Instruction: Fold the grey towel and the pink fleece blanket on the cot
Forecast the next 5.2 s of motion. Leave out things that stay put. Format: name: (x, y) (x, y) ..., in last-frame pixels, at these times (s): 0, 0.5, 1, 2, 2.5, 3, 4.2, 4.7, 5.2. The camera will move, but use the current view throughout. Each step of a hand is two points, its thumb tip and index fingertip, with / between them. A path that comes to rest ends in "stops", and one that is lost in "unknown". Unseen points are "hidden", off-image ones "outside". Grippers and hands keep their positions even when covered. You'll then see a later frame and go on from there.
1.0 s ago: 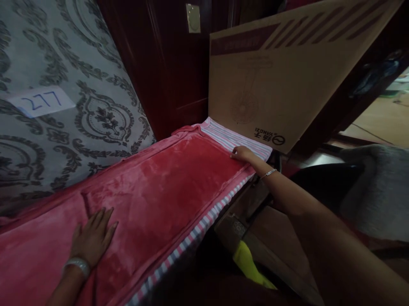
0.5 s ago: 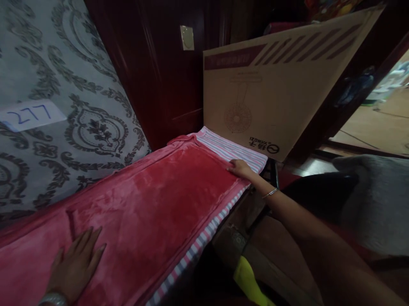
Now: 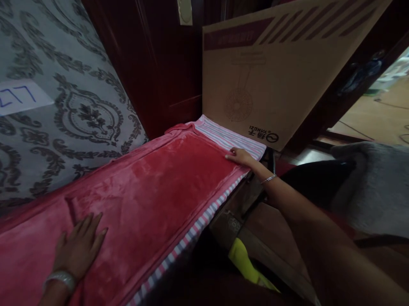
pink fleece blanket: (118, 217) (116, 220) (102, 246) (67, 286) (72, 281) (62, 293) (62, 279) (78, 273) (79, 273)
left hand: (102, 230)/(102, 215) (101, 229)/(101, 216) (131, 175)/(138, 176) unknown
right hand: (227, 158)/(229, 154) (232, 157)/(234, 154) (189, 168)/(186, 161) (133, 269)/(107, 268) (113, 281)/(89, 280) (128, 274)/(112, 261) (200, 215)/(190, 197) stops

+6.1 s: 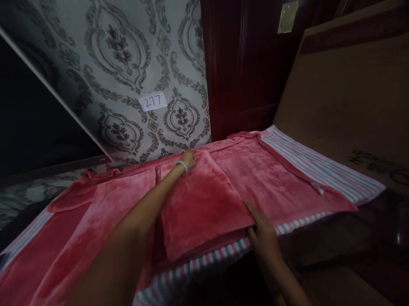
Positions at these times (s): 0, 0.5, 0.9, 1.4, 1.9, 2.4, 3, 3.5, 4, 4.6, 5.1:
pink fleece blanket: (157, 217) (159, 214) (161, 212) (157, 217) (159, 216) (159, 218) (160, 220) (161, 226) (162, 221) (164, 219) (165, 215)
left hand: (197, 157)/(197, 154) (209, 148)/(207, 151) (208, 152)/(207, 155) (209, 152)/(206, 153) (211, 152)/(207, 153) (209, 154)/(208, 155) (177, 165)/(176, 168) (177, 166)/(175, 170) (172, 173)/(167, 170) (175, 188)/(160, 174) (182, 230)/(174, 207)
right hand: (253, 225)/(246, 202) (255, 228)/(244, 200) (255, 225)/(243, 205) (236, 230)/(226, 207) (229, 212)/(220, 198) (216, 216)/(209, 197) (196, 165)/(197, 159) (198, 166)/(199, 159) (198, 166)/(201, 160) (197, 165)/(200, 159) (170, 180)/(169, 172)

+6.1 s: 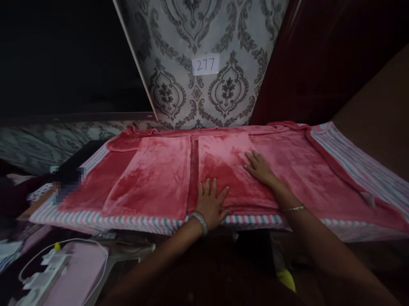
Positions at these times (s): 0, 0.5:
left hand: (231, 213)/(226, 188) (209, 220)/(213, 199)
right hand: (244, 166)/(245, 155) (266, 179)/(259, 171)

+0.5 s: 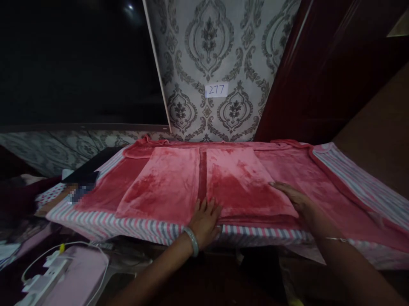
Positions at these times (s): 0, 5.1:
left hand: (218, 228)/(222, 207) (164, 192)/(162, 179)
right hand: (274, 190)/(267, 183) (259, 190)/(251, 184)

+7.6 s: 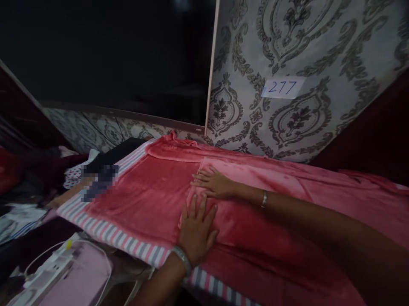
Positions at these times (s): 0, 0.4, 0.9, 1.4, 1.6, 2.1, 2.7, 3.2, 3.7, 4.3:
left hand: (212, 227)/(216, 206) (210, 227)/(215, 205) (212, 220)/(213, 200) (252, 228)/(259, 204) (253, 225)/(258, 203) (293, 212)/(306, 205) (286, 198)/(292, 185) (271, 190)/(277, 183) (255, 187)/(261, 175) (290, 196)/(298, 183)
right hand: (200, 192)/(190, 183) (197, 171)/(193, 164) (248, 212)/(235, 192) (260, 247)/(248, 220) (264, 247)/(250, 220) (270, 245)/(256, 219) (270, 244)/(258, 216) (253, 238)/(235, 219) (239, 238)/(223, 219) (273, 243)/(257, 219)

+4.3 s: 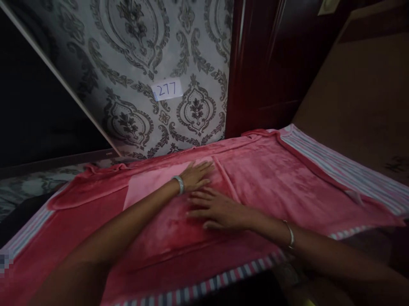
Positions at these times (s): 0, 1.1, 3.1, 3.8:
pink fleece blanket: (176, 207) (176, 207) (178, 220) (179, 218)
left hand: (209, 180)/(213, 165) (186, 186)/(189, 173) (122, 240)/(118, 226) (219, 194)/(226, 190)
right hand: (198, 231)/(185, 218) (185, 239)/(169, 228) (228, 201)/(227, 184) (239, 204)/(233, 189)

